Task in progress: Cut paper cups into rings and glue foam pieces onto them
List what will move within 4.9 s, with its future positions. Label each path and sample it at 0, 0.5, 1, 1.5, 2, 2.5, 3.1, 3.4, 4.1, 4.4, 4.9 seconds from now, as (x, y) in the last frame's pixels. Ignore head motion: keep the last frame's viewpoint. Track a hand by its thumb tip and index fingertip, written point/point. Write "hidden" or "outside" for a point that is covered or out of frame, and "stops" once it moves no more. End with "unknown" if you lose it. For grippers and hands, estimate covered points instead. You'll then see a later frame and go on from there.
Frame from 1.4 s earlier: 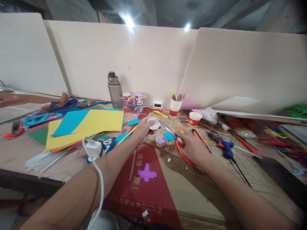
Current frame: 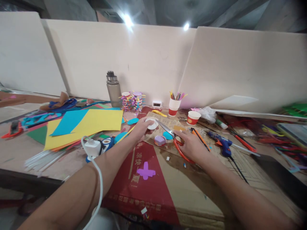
white paper cup base: (152, 123) (152, 124) (155, 123) (154, 123) (154, 125) (153, 125) (152, 125) (152, 121) (157, 121) (156, 119) (154, 119)
red and yellow handled scissors: (173, 135) (174, 136) (174, 135) (174, 134) (175, 134) (175, 135) (175, 133) (183, 127) (178, 130) (175, 135) (173, 138)
left hand: (156, 122)/(155, 123) (157, 123)/(155, 125) (159, 123)/(157, 122) (159, 123)/(157, 120) (160, 125)/(158, 122) (159, 127)/(158, 124) (156, 125)/(156, 123) (157, 122)/(152, 119) (161, 123)/(155, 119) (160, 122)/(152, 117) (157, 120)/(152, 117)

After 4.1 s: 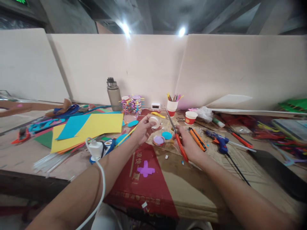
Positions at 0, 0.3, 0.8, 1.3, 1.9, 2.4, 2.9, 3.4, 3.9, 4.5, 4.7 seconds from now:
red and yellow handled scissors: (175, 130) (171, 134) (170, 137) (169, 138) (169, 138) (169, 138) (169, 138) (171, 136) stops
right hand: (174, 141)/(171, 131) (170, 142)/(172, 144) (169, 145)/(171, 149) (168, 145)/(168, 149) (168, 144)/(170, 149) (168, 146)/(171, 150) (167, 146)/(167, 146) (167, 141)/(171, 146) stops

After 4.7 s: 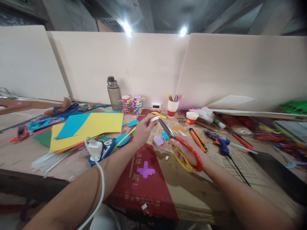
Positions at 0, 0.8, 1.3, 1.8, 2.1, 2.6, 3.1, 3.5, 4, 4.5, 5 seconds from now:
white paper cup base: (155, 119) (149, 118) (154, 122) (154, 123) (154, 123) (154, 124) stops
red and yellow handled scissors: (172, 137) (169, 139) (177, 131) (176, 133) stops
left hand: (157, 121)/(158, 117) (152, 117)/(150, 116) (158, 121)/(154, 119) (158, 122)/(155, 119) stops
right hand: (169, 141)/(173, 148) (166, 145)/(168, 147) (180, 136)/(176, 128) (180, 137)/(175, 129) (179, 138)/(174, 131) (179, 138)/(173, 131) (179, 138)/(173, 132) (177, 139)/(171, 135) (179, 138)/(174, 132) stops

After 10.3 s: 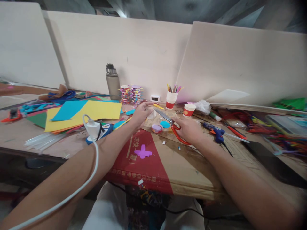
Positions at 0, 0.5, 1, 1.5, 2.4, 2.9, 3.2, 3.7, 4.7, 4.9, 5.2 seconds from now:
white paper cup base: (151, 113) (155, 113) (155, 112) (153, 114) (155, 116) (153, 115) (154, 114) (156, 114) (164, 119) (166, 117) (170, 113)
red and yellow handled scissors: (172, 122) (176, 122) (175, 126) (165, 124) (178, 132) stops
red cup base with purple foam top: (157, 128) (157, 128) (157, 128) (157, 128) (157, 128) (157, 128) (157, 128) (156, 128) (158, 120) (159, 118) (160, 115)
left hand: (155, 110)/(153, 105) (159, 111)/(155, 108) (158, 110)/(154, 110) (155, 112)/(153, 113) (156, 115)/(155, 115) (153, 113)/(152, 113) (154, 113)/(153, 113) (157, 112)/(155, 112) (162, 129)/(161, 121) unknown
right hand: (175, 126)/(170, 119) (177, 126)/(177, 126) (176, 128)/(179, 127) (170, 125)/(168, 125) (160, 131)/(161, 123) (160, 127)/(162, 122) (157, 131)/(155, 128) (160, 125)/(160, 124) (162, 125)/(168, 123) (163, 123)/(167, 115) (165, 119)/(168, 108)

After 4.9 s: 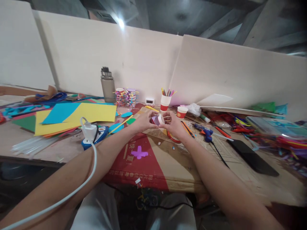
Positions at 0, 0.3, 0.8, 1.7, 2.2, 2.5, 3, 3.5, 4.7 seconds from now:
right hand: (158, 125)/(162, 117) (160, 121)/(163, 111) (160, 126)/(158, 113) (158, 125)/(162, 113) (158, 124)/(163, 114) (158, 124)/(163, 115) (159, 124)/(162, 116) (159, 123)/(164, 118) (162, 123)/(161, 112)

